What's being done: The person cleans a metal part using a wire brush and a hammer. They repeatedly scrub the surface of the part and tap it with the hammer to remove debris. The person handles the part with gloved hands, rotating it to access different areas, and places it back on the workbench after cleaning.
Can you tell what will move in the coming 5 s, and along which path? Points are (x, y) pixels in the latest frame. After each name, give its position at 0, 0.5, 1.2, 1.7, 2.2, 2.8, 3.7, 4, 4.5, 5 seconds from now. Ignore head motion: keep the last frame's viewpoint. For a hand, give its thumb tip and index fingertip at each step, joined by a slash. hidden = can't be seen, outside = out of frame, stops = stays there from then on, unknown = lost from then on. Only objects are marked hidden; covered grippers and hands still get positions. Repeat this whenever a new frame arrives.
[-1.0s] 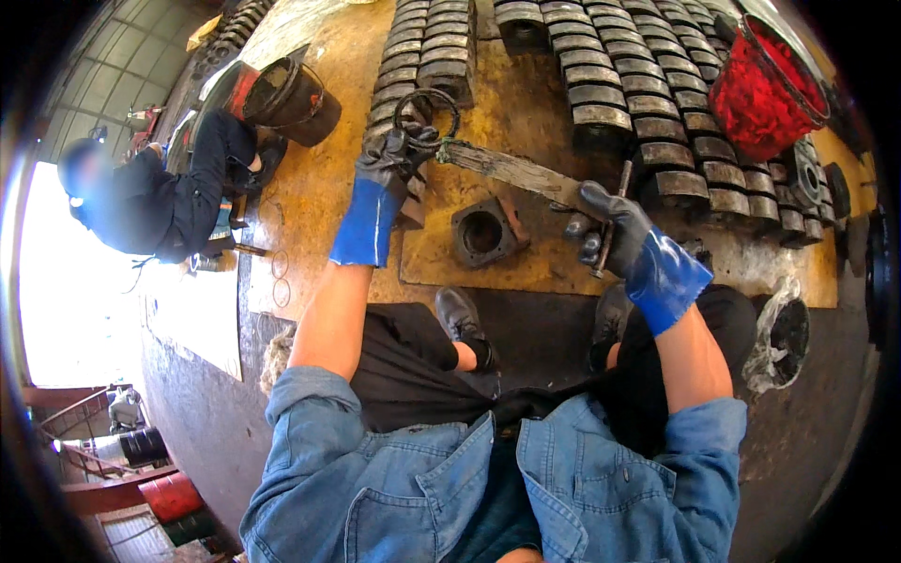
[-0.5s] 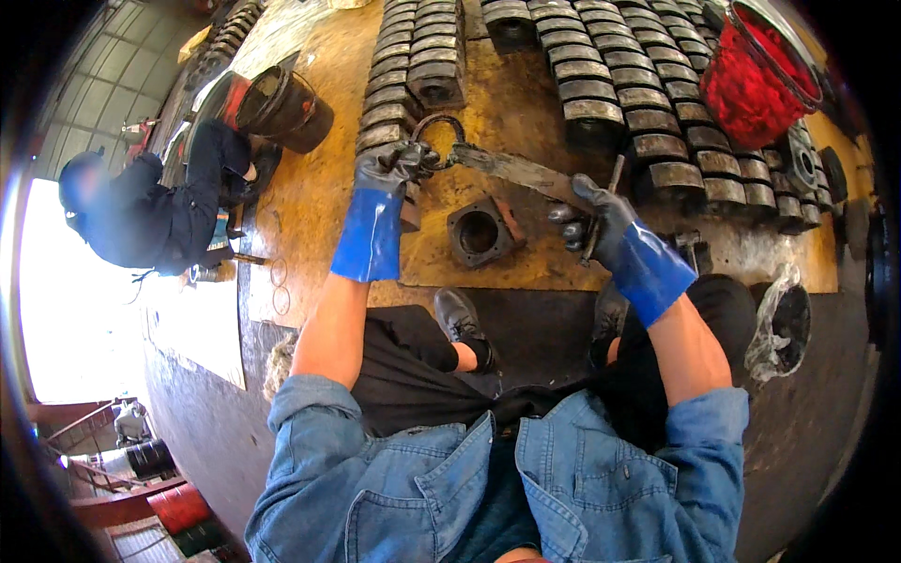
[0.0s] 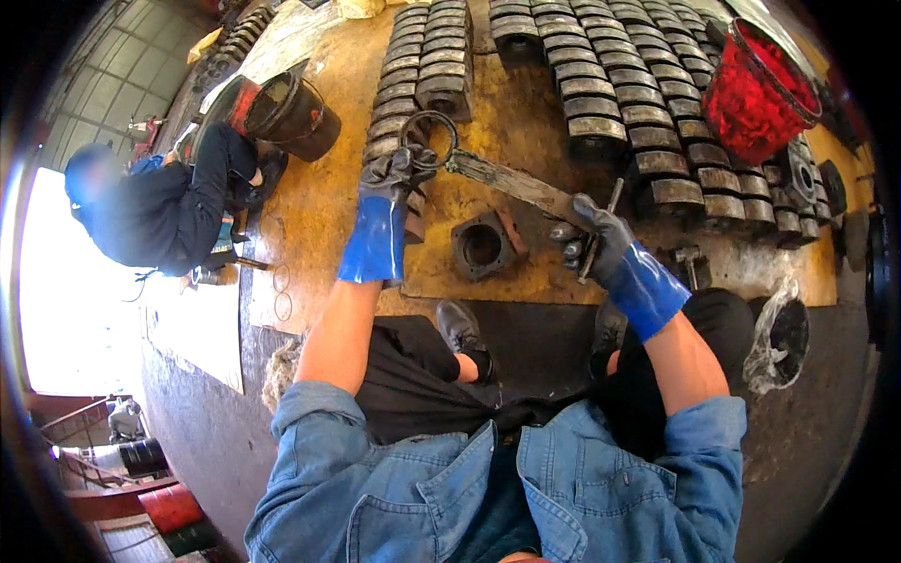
dark metal rings: (429, 141) (432, 142) (435, 143) (447, 159) (451, 208) (453, 194) (448, 173) (440, 172) (469, 177) (665, 63)
flat greasy wooden stick: (521, 186) (529, 178) (524, 189) (530, 179) (520, 206) (681, 91) (759, 394) (754, 398) (755, 403) (674, 421)
thin metal rod tool: (601, 229) (604, 229) (600, 235) (609, 231) (609, 232) (722, 207) (741, 408) (728, 430) (728, 432) (652, 478)
left hand: (405, 152)/(416, 147) (407, 156)/(416, 151) (416, 153)/(422, 147) (423, 164)/(428, 158) (420, 216)/(422, 188) (425, 184)/(433, 182) (428, 196)/(428, 184) (423, 197)/(419, 184) (451, 202)/(452, 188) (661, 98)/(668, 80)
right hand: (579, 196)/(562, 205) (585, 196)/(564, 201) (579, 201)/(567, 206) (592, 194)/(570, 203) (585, 203)/(565, 217) (738, 165)/(710, 152) (743, 414)/(751, 405) (742, 430)/(744, 422) (744, 429)/(740, 415) (666, 472)/(660, 466)

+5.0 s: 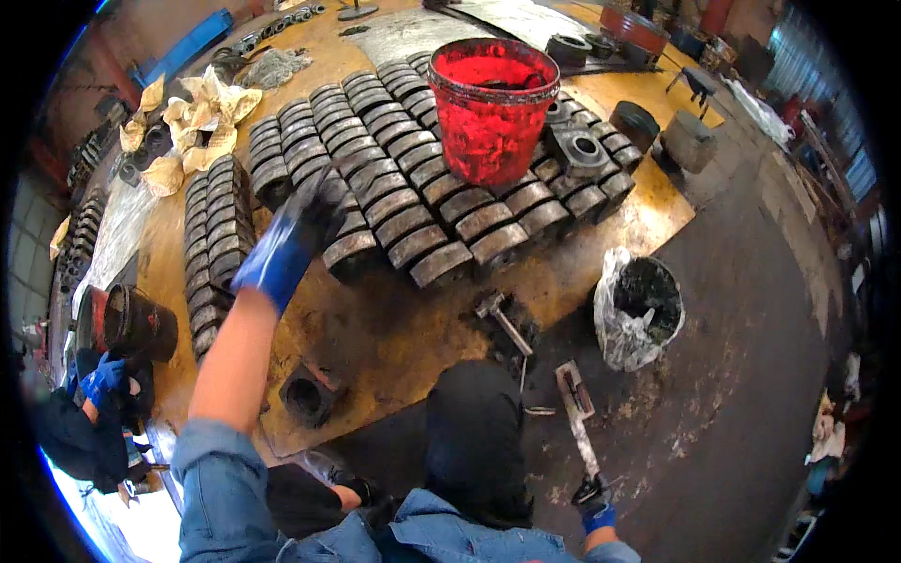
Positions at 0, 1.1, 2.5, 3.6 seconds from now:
flat greasy wooden stick: (581, 436) (376, 217) hidden (235, 354)
thin metal rod tool: (594, 491) hidden (292, 358) (319, 381)
left hand: (353, 212)/(358, 188) (212, 387)/(218, 375) (220, 367)/(227, 355) (249, 365)/(281, 357)
right hand: (605, 478)/(595, 478) (438, 234)/(440, 242) (303, 383)/(316, 384) (295, 355)/(291, 366)

